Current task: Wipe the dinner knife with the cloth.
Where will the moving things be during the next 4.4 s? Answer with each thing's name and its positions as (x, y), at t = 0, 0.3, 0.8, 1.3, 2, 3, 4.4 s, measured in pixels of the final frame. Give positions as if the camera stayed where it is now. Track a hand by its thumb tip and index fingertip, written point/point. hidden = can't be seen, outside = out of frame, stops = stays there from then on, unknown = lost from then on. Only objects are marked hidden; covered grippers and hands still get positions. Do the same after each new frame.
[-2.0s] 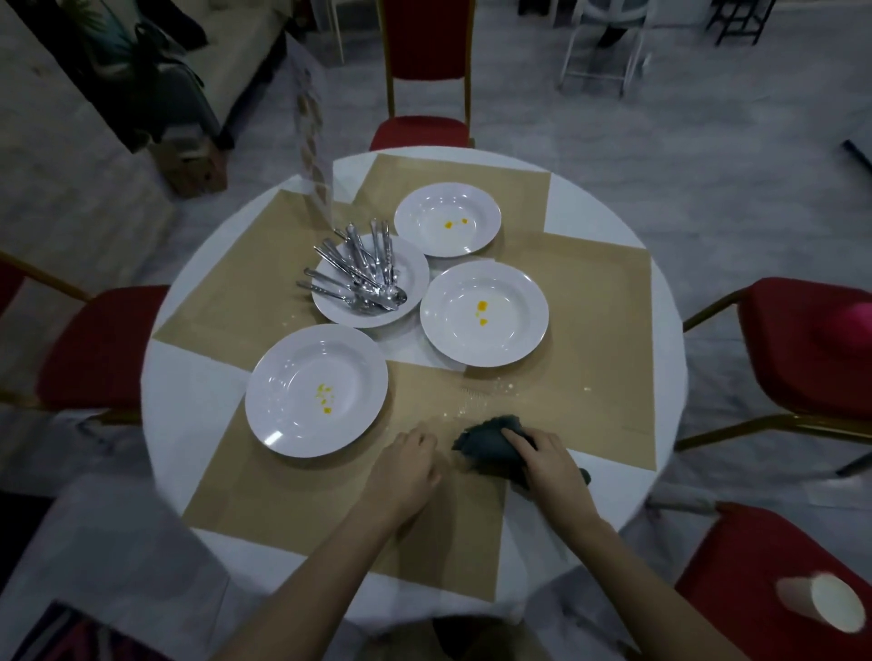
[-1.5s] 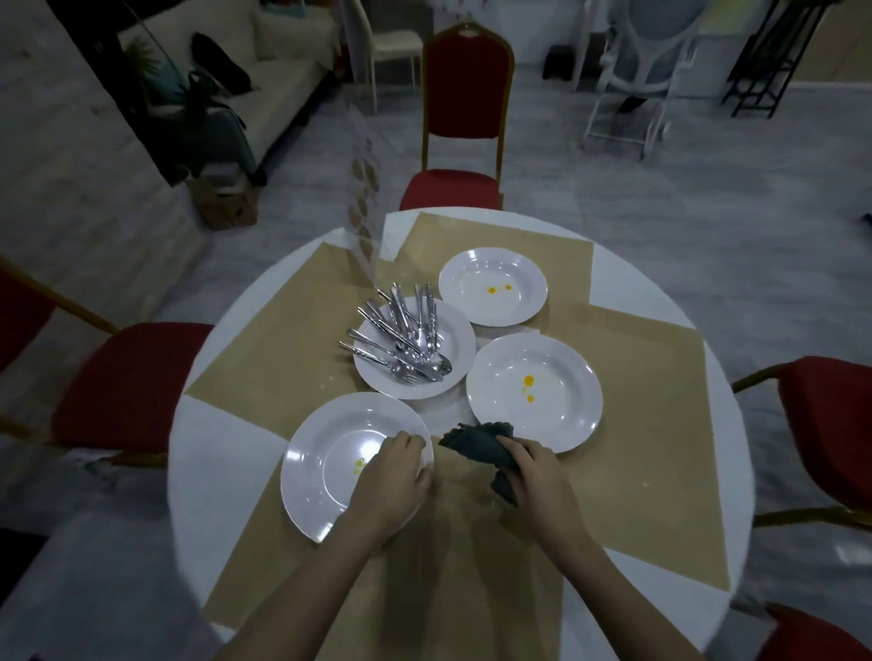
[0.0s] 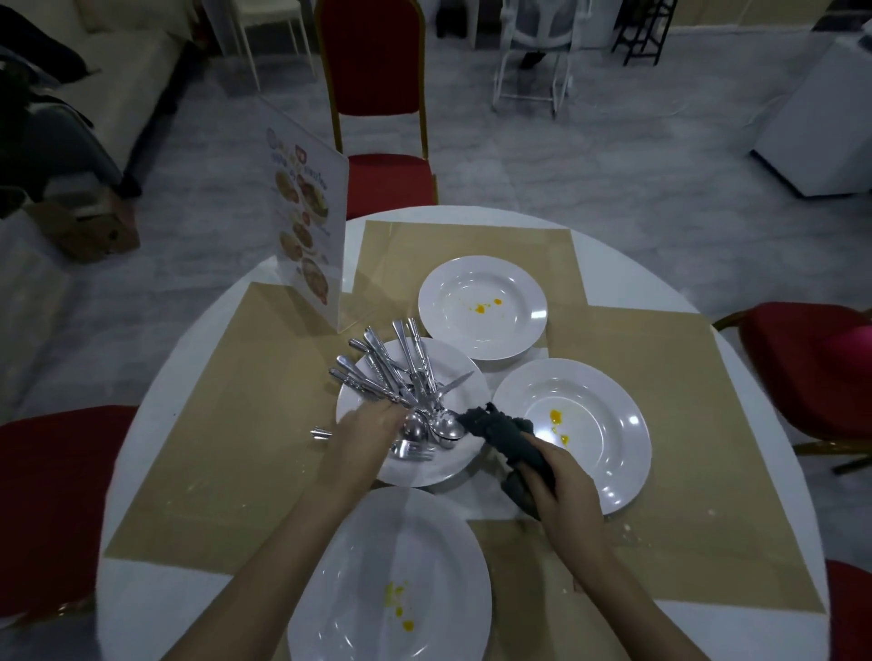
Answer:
dark green cloth: (512, 450) (540, 504) (609, 638) outside (656, 637) (665, 643) outside
silver dinner knife: (416, 408) (476, 515) outside outside outside outside outside
left hand: (396, 429)/(407, 426) (470, 513)/(488, 530) (581, 647)/outside outside outside outside outside
right hand: (524, 465)/(513, 438) (538, 498)/(531, 479) (593, 600)/(579, 589) (615, 626)/(601, 624) (641, 619)/(634, 569) (642, 614)/(644, 615) outside

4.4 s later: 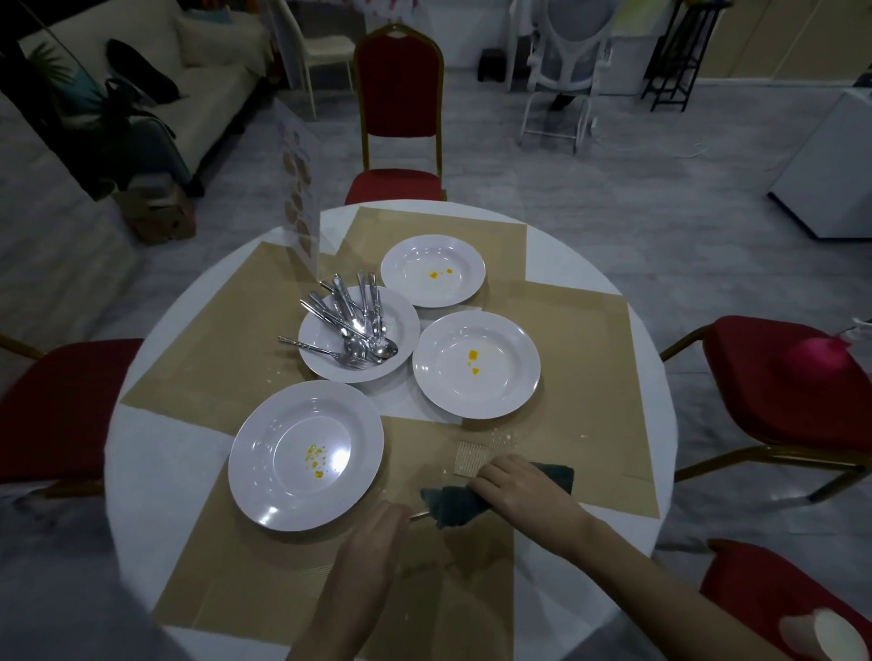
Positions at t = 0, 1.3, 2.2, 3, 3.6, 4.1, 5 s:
dark green cloth: (488, 495) (516, 489) (466, 506) (479, 477) (462, 467) (479, 456) (468, 482)
silver dinner knife: (439, 511) (442, 510) (453, 489) (456, 516) (450, 506) (454, 509) (445, 516)
left hand: (407, 527)/(413, 537) (388, 519)/(395, 538) (437, 539)/(439, 562) (443, 557)/(454, 562) (437, 551)/(448, 559) (438, 562)/(448, 569) (429, 564)/(439, 571)
right hand: (490, 517)/(471, 498) (508, 492)/(499, 482) (466, 466)/(456, 475) (474, 456)/(476, 463) (456, 465)/(458, 465) (473, 445)/(477, 449) (458, 465)/(463, 467)

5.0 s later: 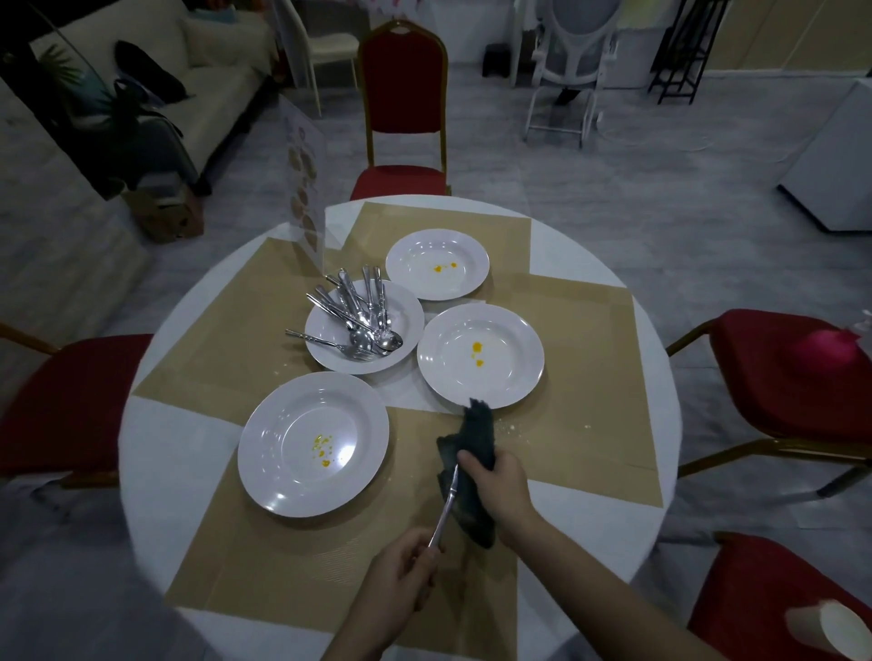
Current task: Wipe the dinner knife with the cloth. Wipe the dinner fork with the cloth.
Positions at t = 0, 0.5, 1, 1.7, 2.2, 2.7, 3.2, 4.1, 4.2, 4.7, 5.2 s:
dark green cloth: (471, 470) (481, 458) (462, 497) (449, 499) (494, 481) (507, 513) (506, 509) (439, 444) (423, 429) (376, 369) (373, 369)
silver dinner knife: (448, 502) (454, 500) (441, 516) (444, 491) (453, 523) (436, 534) (415, 531) (419, 523) stops
left hand: (433, 548)/(443, 555) (436, 546)/(444, 560) (427, 558)/(432, 575) (431, 544)/(438, 570) (427, 576)/(430, 602) (413, 593)/(420, 624) (403, 584)/(412, 577) (369, 455)/(358, 476) (358, 436)/(346, 459) (318, 345)/(322, 343) (322, 354)/(324, 338)
right hand: (462, 453)/(466, 455) (469, 438)/(472, 443) (450, 472)/(455, 476) (435, 486)/(440, 484) (482, 468)/(490, 470) (502, 488)/(507, 486) (500, 484)/(505, 481) (440, 420)/(437, 418) (428, 410)/(424, 404) (377, 360)/(378, 349) (374, 359)/(377, 351)

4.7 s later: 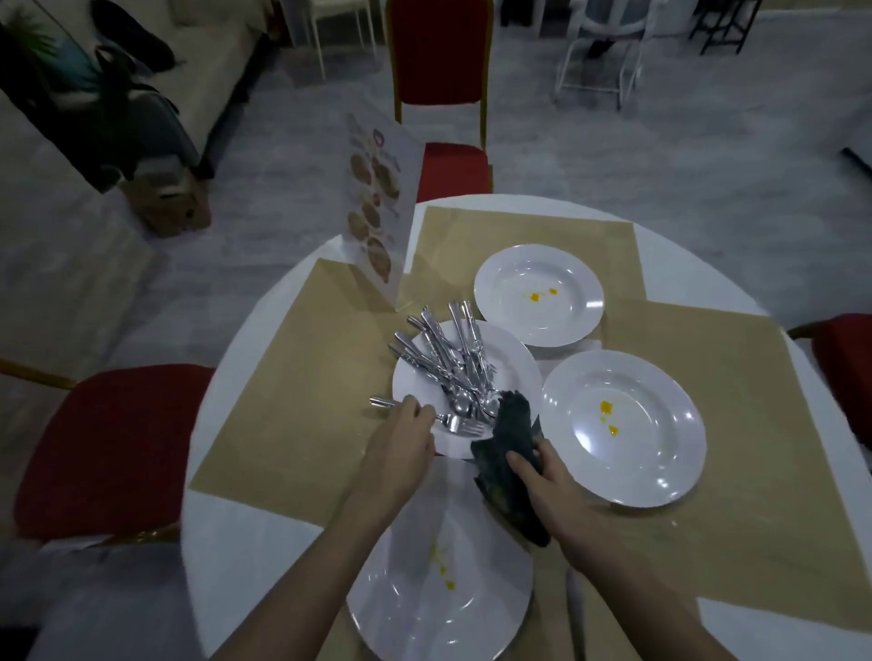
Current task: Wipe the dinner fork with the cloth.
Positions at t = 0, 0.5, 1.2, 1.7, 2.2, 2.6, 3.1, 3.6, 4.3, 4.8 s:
dark green cloth: (510, 466) (501, 462) (544, 499) (654, 659) outside outside outside (697, 650) outside outside
silver dinner fork: (431, 416) (429, 415) (497, 493) outside outside outside outside outside outside outside
left hand: (424, 429)/(427, 423) (420, 429)/(421, 408) (497, 496)/(499, 512) outside outside outside outside outside outside outside
right hand: (508, 453)/(508, 438) (502, 449)/(500, 435) (553, 482)/(544, 471) (657, 640)/(634, 609) outside outside (688, 647)/(671, 646) (687, 632)/(675, 628) outside outside

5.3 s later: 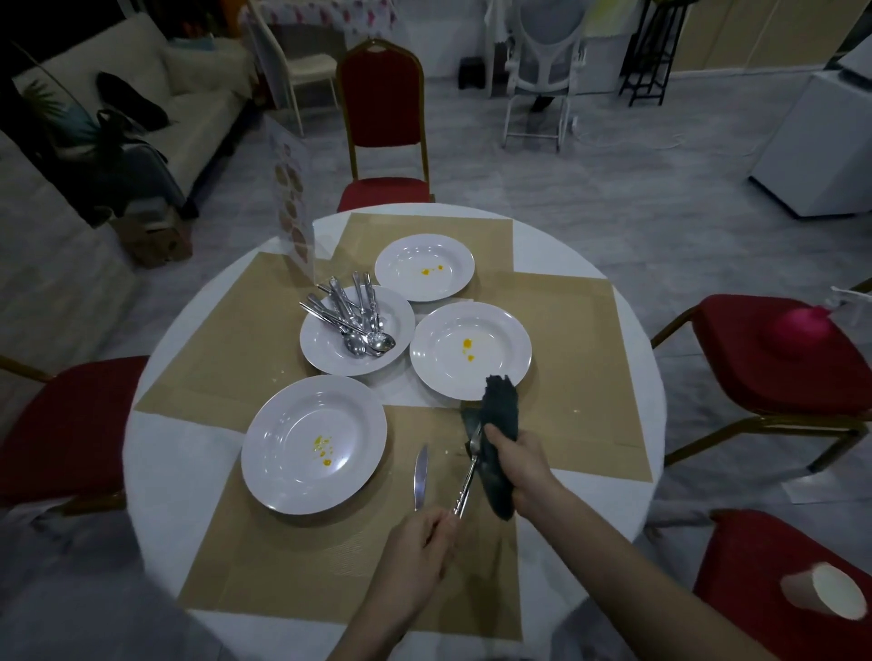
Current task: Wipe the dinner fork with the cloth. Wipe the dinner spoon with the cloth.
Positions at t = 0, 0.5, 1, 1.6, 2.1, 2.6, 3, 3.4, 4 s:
dark green cloth: (495, 444) (471, 459) (482, 459) (441, 495) (455, 480) (467, 457) (519, 478) (517, 501) (510, 500)
silver dinner fork: (465, 495) (449, 501) (449, 509) (427, 517) (435, 508) (437, 508) (439, 515) (450, 518) (450, 521)
left hand: (454, 515)/(453, 545) (444, 521)/(441, 550) (437, 537)/(434, 567) (426, 515)/(422, 549) (433, 517)/(428, 550) (429, 531)/(427, 563) (432, 541)/(440, 567) (445, 543)/(453, 571) (443, 543)/(440, 563)
right hand: (485, 427)/(480, 435) (461, 445)/(458, 455) (470, 445)/(466, 455) (426, 481)/(424, 492) (441, 463)/(438, 474) (452, 443)/(454, 449) (512, 452)/(507, 462) (519, 479)/(509, 486) (508, 479)/(504, 482)

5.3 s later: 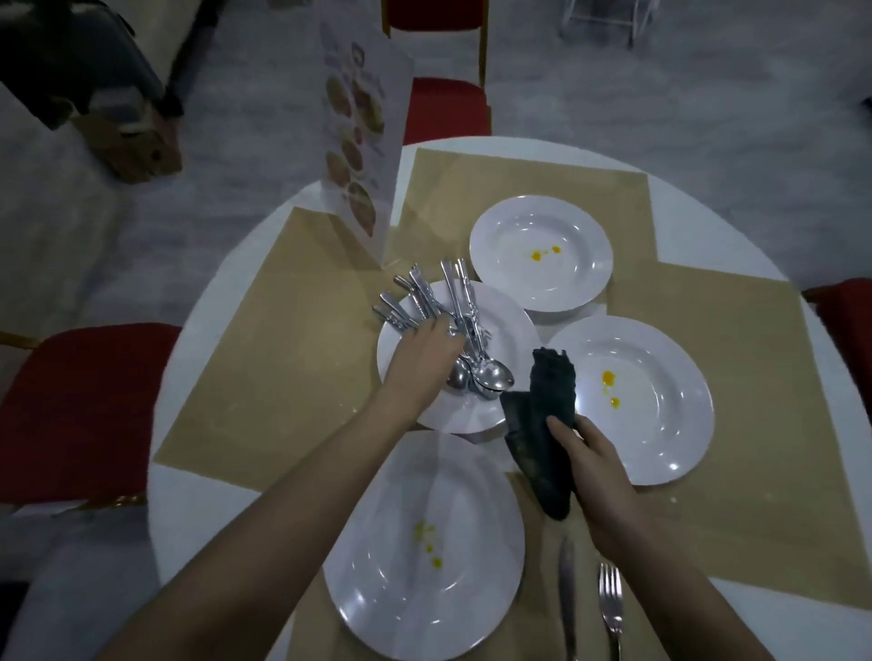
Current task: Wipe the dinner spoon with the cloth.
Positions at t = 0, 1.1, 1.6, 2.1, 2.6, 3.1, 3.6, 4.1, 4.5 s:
dark green cloth: (544, 431) (572, 485) (682, 603) (699, 646) (731, 659) (737, 641) (742, 603) (727, 646) (701, 648)
silver dinner spoon: (459, 352) (511, 469) (672, 645) outside outside outside outside outside outside
left hand: (441, 346)/(457, 330) (497, 476)/(508, 490) (665, 642)/outside outside outside outside outside outside outside
right hand: (547, 419)/(538, 411) (582, 470)/(571, 456) (681, 588)/(649, 589) (682, 621)/(669, 619) (717, 629)/(703, 624) (745, 616)/(698, 600) (725, 588)/(708, 581) (736, 622)/(687, 597) (687, 600)/(670, 609)

